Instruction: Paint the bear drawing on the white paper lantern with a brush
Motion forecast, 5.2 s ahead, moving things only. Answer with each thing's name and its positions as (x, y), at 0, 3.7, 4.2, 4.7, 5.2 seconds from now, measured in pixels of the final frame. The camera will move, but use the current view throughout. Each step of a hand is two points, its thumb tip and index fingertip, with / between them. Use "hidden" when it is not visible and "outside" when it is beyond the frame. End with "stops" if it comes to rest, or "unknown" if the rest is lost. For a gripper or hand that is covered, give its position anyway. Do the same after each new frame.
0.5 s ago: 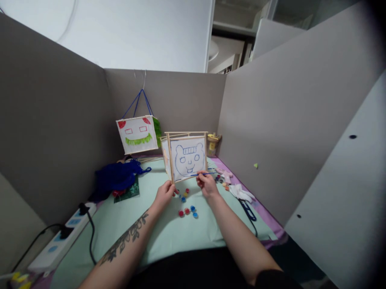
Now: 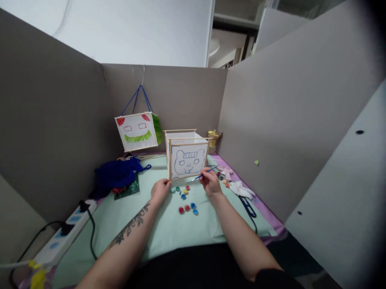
blue paintbrush: (205, 173) (192, 184) stops
right hand: (203, 173)/(204, 173) (190, 189)/(187, 191) stops

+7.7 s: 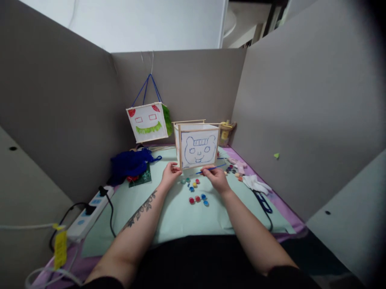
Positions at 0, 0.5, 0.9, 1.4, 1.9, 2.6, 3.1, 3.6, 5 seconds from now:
blue paintbrush: (210, 169) (220, 193) (215, 193) (216, 193) (212, 193) (213, 192) (216, 190) (206, 169) (198, 174)
right hand: (204, 170)/(201, 172) (215, 195)/(213, 199) (211, 195)/(210, 201) (212, 193)/(210, 198) (208, 194)/(205, 197) (208, 193)/(206, 196) (211, 191)/(209, 195) (201, 168)/(198, 168) (195, 174)/(190, 173)

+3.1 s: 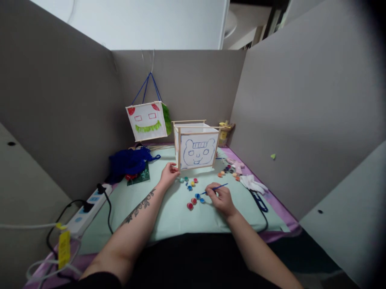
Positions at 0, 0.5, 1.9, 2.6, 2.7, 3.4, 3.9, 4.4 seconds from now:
blue paintbrush: (213, 189) (204, 168) (196, 173) stops
right hand: (209, 189)/(207, 193) (199, 167)/(196, 166) (193, 173)/(188, 172) stops

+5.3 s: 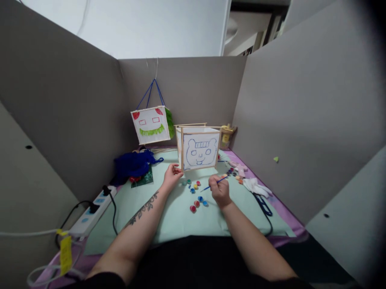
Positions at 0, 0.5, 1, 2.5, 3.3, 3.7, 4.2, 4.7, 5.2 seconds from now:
blue paintbrush: (214, 184) (210, 191) (210, 190) (200, 181) (201, 182) (201, 181) (217, 182) (208, 186) (208, 186)
right hand: (212, 178)/(212, 188) (206, 185)/(209, 195) (206, 185)/(209, 195) (199, 184)/(194, 176) (199, 183)/(193, 177) (199, 184)/(193, 177) (214, 179)/(210, 184) (205, 187)/(205, 194) (204, 186)/(205, 194)

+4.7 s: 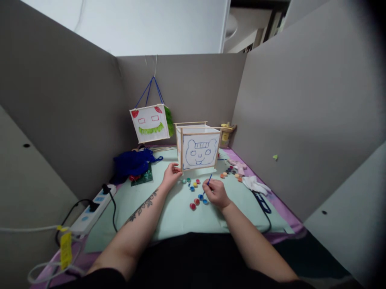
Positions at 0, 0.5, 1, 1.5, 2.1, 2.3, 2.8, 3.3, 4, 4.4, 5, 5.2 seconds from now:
white paper lantern with bear drawing: (200, 148) (199, 147) (199, 148) (197, 147) (194, 144) stops
blue paintbrush: (207, 184) (207, 184) (207, 183) (242, 170) (225, 171) (225, 171) (224, 171) stops
left hand: (182, 173)/(178, 166) (182, 173)/(178, 166) (182, 173)/(178, 166) (178, 171)/(175, 164) (176, 167)/(171, 163) stops
right hand: (204, 185)/(205, 192) (203, 184)/(204, 192) (202, 184)/(204, 192) (235, 167)/(229, 167) (220, 168)/(217, 165) (220, 167)/(216, 165) stops

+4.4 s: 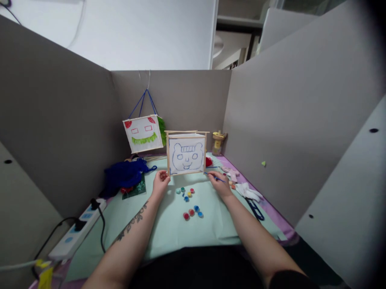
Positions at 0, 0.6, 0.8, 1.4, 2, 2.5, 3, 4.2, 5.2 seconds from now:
blue paintbrush: (216, 177) (215, 178) (216, 177) (216, 179) (218, 177) (217, 176) (215, 178) (211, 202) (209, 200)
right hand: (210, 175)/(208, 174) (209, 175)/(206, 175) (211, 174)/(209, 174) (210, 176)/(207, 175) (213, 176)/(210, 175) (212, 175)/(209, 174) (209, 175)/(206, 175) (206, 204)/(204, 208) (204, 202)/(202, 206)

